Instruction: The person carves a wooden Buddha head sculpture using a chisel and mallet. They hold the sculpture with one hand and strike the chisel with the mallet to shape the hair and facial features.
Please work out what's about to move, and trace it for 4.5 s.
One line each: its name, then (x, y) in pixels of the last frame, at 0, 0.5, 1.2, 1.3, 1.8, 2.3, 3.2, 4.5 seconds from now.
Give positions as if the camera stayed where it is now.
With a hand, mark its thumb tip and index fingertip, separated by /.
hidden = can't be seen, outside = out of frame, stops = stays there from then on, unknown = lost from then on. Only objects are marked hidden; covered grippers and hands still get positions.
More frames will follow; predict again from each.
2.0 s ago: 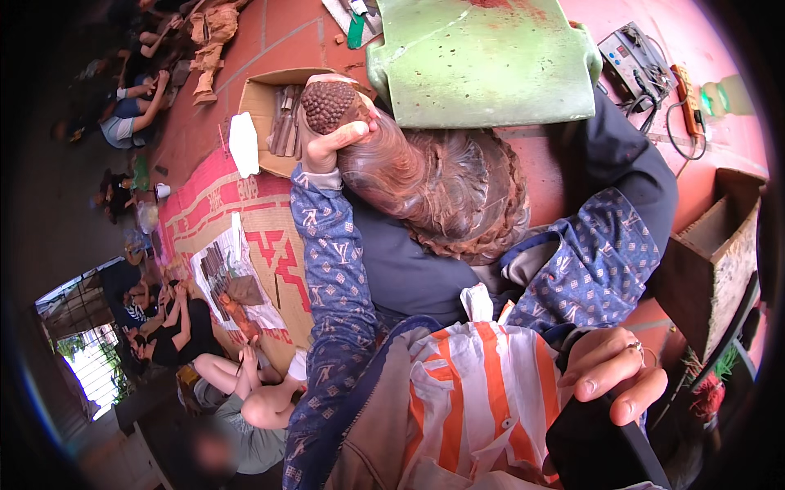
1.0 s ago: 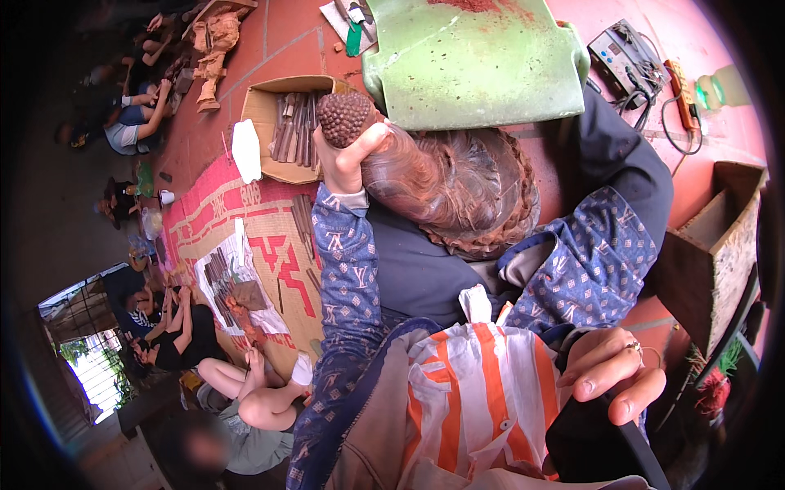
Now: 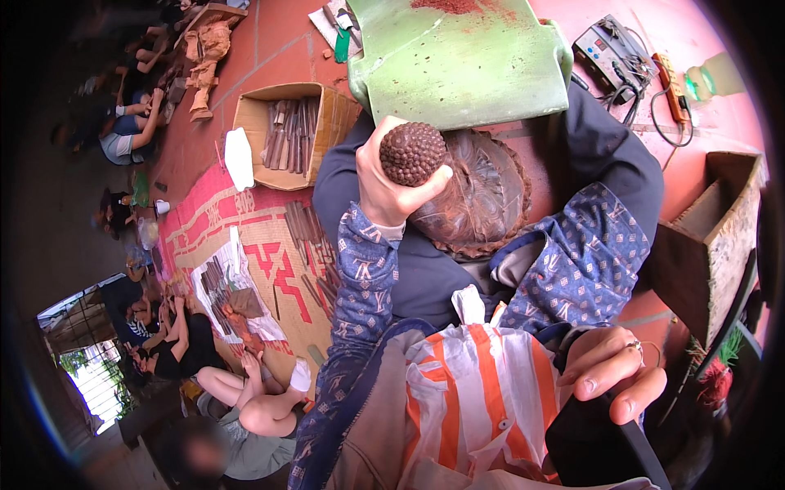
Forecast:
carved wooden Buddha statue: (456, 184) (458, 172) (410, 172) (407, 170) (416, 171) (420, 169) (406, 169) (417, 165)
black smartphone: (601, 446) (612, 446) (623, 420) (623, 409) (609, 398) (616, 407) (570, 457) outside
left hand: (445, 166)/(421, 141) (437, 126)/(418, 109) (322, 115)/(337, 104) (325, 127)/(336, 106) (381, 145)/(364, 107) (374, 120)/(300, 102) (360, 106)/(334, 87) (376, 92)/(341, 67)
right hand: (612, 436)/(617, 414) (623, 439)/(629, 416) (626, 419)/(638, 384) (625, 410)/(636, 372) (613, 397)/(620, 358) (622, 402)/(627, 367) (587, 452)/(588, 426) outside

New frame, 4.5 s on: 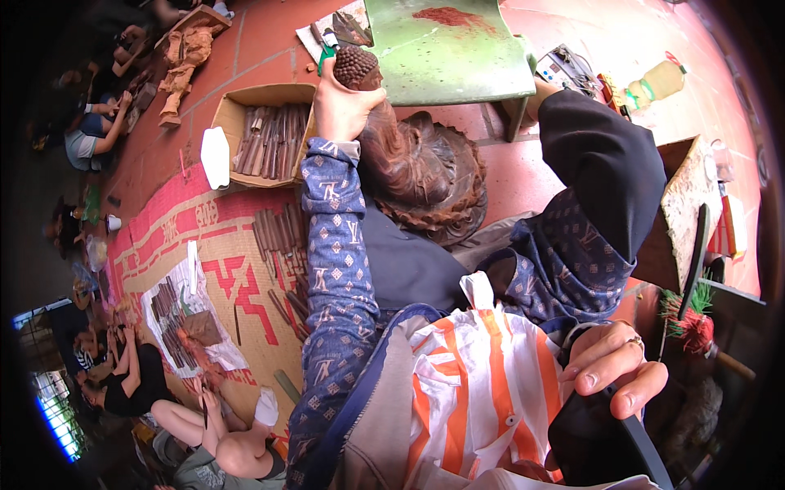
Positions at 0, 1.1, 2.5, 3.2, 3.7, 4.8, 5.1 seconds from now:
carved wooden Buddha statue: (411, 159) (410, 160) (406, 160) (415, 161) (415, 167) (404, 168) (426, 176)
black smartphone: (604, 442) (611, 464) (629, 442) (649, 425) (660, 408) (651, 419) (643, 419)
left hand: (381, 87)/(349, 62) (380, 87)/(350, 60) (372, 82)/(344, 62) (383, 82)/(348, 61) (389, 86)/(355, 65) (353, 85)/(326, 69) (395, 89)/(356, 59)
right hand: (615, 436)/(618, 411) (622, 459)/(629, 437) (639, 433)/(643, 415) (654, 418)/(660, 398) (666, 394)/(668, 381) (654, 412)/(660, 393) (649, 410)/(651, 391)

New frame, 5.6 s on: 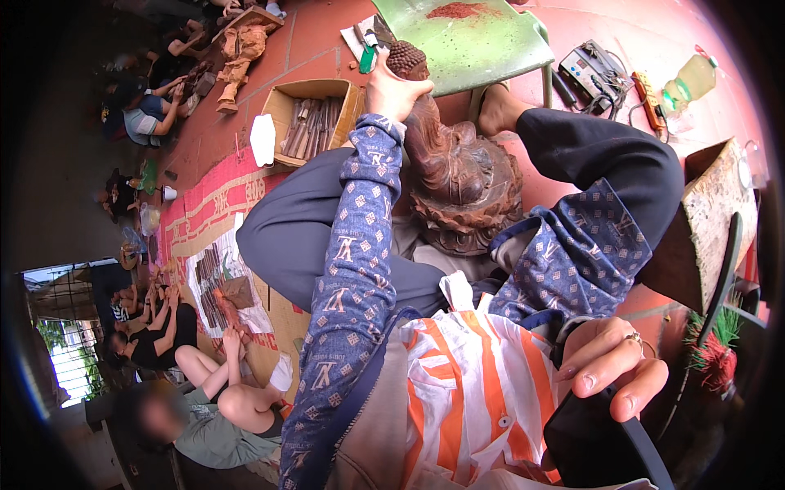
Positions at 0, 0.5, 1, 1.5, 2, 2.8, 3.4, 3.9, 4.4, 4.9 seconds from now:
black smartphone: (602, 441) (588, 474) (573, 489) (587, 477) (588, 474) (613, 437) (625, 346) (626, 333) (630, 348) (627, 335)
left hand: (424, 81)/(401, 58) (432, 81)/(397, 51) (433, 78)/(403, 57) (431, 79)/(402, 56) (429, 80)/(400, 59) (426, 83)/(396, 62) (426, 95)/(394, 66) (426, 97)/(395, 67) (428, 103)/(397, 76) (416, 141)/(374, 103)
right hand: (610, 434)/(617, 413) (597, 465)/(605, 452) (592, 477)/(593, 468) (603, 464)/(606, 454) (600, 463)/(607, 450) (611, 430)/(630, 403) (633, 344)/(633, 304) (632, 334)/(632, 293) (632, 349)/(636, 308) (633, 335)/(633, 295)

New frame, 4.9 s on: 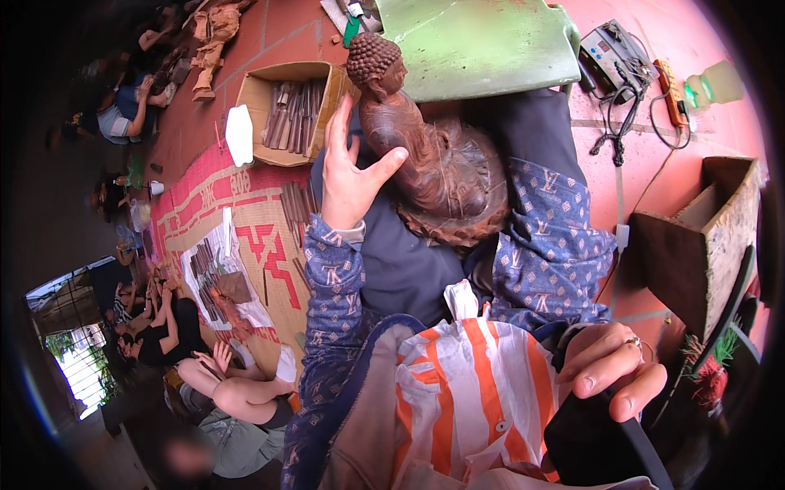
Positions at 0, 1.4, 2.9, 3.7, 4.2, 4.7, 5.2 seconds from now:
wooden-handled chisel: hidden hidden (300, 165) (319, 171) (306, 167) (293, 158) (304, 158)
black smartphone: (601, 443) (525, 450) (630, 419) (629, 422) (625, 423) (623, 431) (620, 427)
left hand: (401, 149)/(349, 101) (348, 310)/(344, 310) (362, 94)/(343, 102) (367, 101)/(345, 109) (358, 101)/(337, 110) (356, 95)/(337, 102) (356, 110)/(333, 112)
right hand: (610, 435)/(619, 413) (538, 435)/(528, 414) (617, 408)/(641, 386) (632, 411)/(641, 389) (632, 412)/(636, 388) (633, 417)/(636, 399) (624, 420)/(633, 394)

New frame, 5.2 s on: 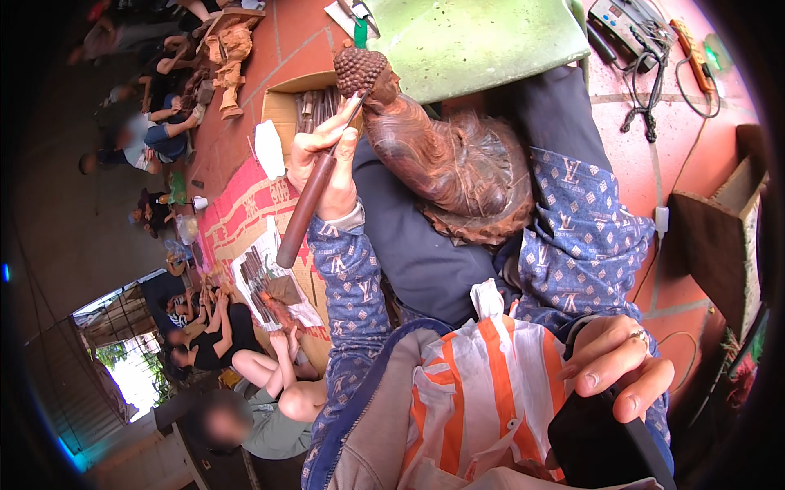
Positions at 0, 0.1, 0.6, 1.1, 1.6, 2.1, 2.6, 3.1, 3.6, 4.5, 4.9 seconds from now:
wooden-handled chisel: (315, 184) (316, 184) (316, 190) (304, 184) (303, 183) (319, 196) (330, 194) (321, 195) (284, 169) (313, 191) (284, 172)
left hand: (355, 132)/(335, 138) (356, 132)/(335, 138) (349, 129)/(333, 142) (347, 123)/(333, 135) (352, 119)/(338, 129) (355, 135)/(341, 140) (358, 131)/(350, 135) (359, 123)/(349, 128) (337, 124)/(326, 129) (352, 124)/(344, 128) (340, 124)/(329, 126)
right hand: (616, 434)/(620, 411) (616, 433)/(619, 407) (620, 433)/(623, 404) (619, 435)/(625, 407) (619, 434)/(622, 408) (617, 430)/(626, 406) (629, 425)/(628, 404) stops

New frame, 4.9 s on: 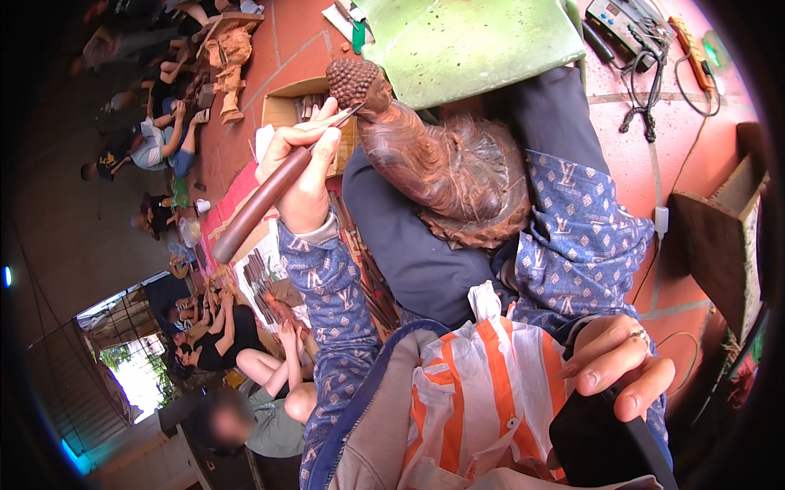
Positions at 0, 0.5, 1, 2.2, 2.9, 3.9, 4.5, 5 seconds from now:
wooden-handled chisel: (281, 181) (336, 203) (275, 183) (301, 199) (300, 196) (307, 201) (304, 200) (316, 203)
left hand: (335, 133)/(324, 136) (354, 130)/(351, 137) (330, 135)/(319, 138) (342, 128)/(337, 135) stops

